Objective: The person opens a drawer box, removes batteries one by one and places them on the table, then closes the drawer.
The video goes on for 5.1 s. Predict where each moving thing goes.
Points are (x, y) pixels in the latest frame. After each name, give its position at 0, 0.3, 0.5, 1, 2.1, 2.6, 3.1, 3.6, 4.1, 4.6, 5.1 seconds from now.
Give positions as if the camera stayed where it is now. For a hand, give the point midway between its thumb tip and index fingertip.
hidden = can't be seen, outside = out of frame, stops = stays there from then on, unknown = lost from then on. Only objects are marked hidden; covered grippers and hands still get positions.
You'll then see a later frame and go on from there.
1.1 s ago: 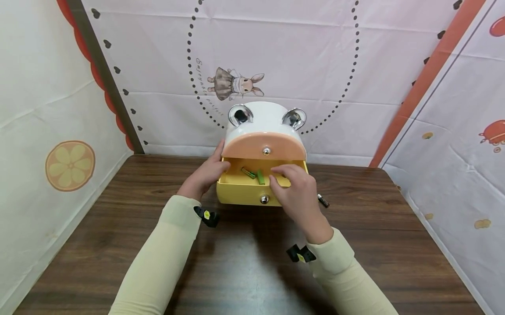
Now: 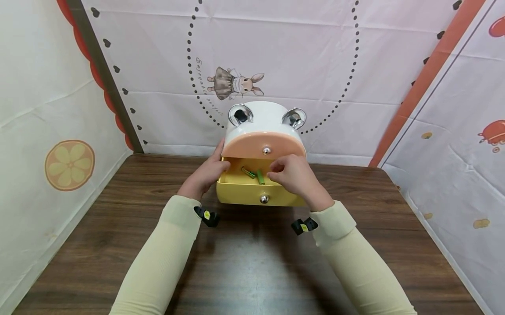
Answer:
light green battery: (260, 177) (260, 177) (260, 177) (259, 177) hidden (263, 181) (266, 183) (278, 180) (288, 175) (298, 173) (308, 175)
right hand: (265, 175) (263, 177) (262, 180) (257, 182) (254, 182) (262, 180) (271, 182) (277, 181) (286, 178) (295, 174) (305, 175)

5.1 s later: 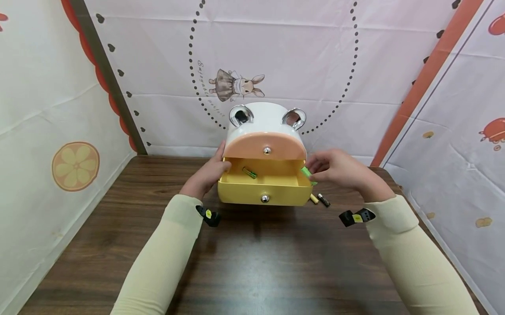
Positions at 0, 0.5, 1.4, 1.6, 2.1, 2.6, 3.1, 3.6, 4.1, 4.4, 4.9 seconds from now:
light green battery: (308, 174) (315, 178) (303, 211) stops
right hand: (305, 175) (311, 178) (311, 206) (305, 209) (300, 210) (303, 211) (305, 207) (310, 191) (313, 175) (304, 168) (288, 169)

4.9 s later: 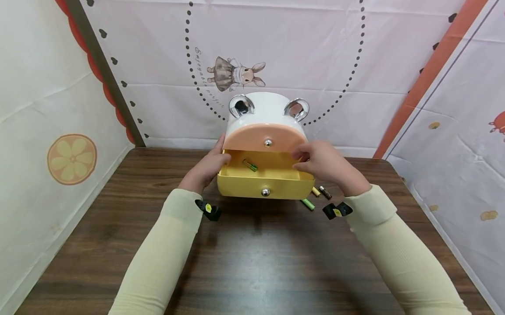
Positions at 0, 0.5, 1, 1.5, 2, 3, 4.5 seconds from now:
green and black battery: (250, 164) (250, 164) (250, 164) (250, 164) (251, 167) hidden (283, 171)
right hand: (290, 163) (273, 171) (263, 174) (251, 172) (245, 173) (266, 177) (282, 174)

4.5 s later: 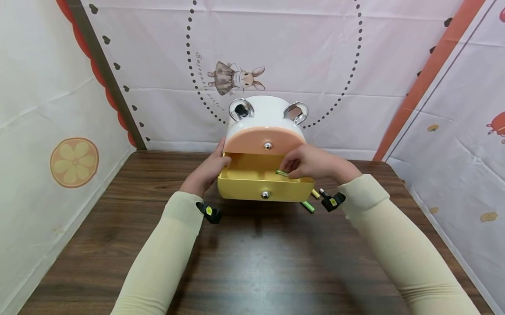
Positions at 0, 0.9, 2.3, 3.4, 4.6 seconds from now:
green and black battery: (282, 173) (300, 167) (323, 179) (318, 193) (317, 206)
right hand: (282, 176) (301, 170) (322, 182) (319, 196) (317, 209)

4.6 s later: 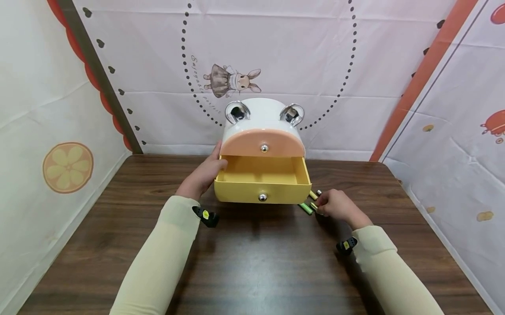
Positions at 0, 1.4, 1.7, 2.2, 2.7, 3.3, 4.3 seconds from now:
right hand: (315, 210) (316, 200) (316, 192) (315, 180) (311, 170) (296, 167) (268, 171)

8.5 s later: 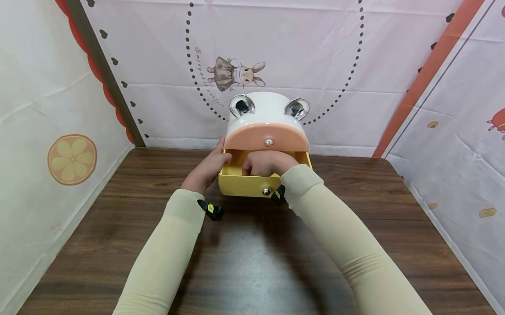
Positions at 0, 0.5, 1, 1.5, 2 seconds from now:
right hand: (248, 183) (254, 181) (260, 180) (265, 176) (273, 173)

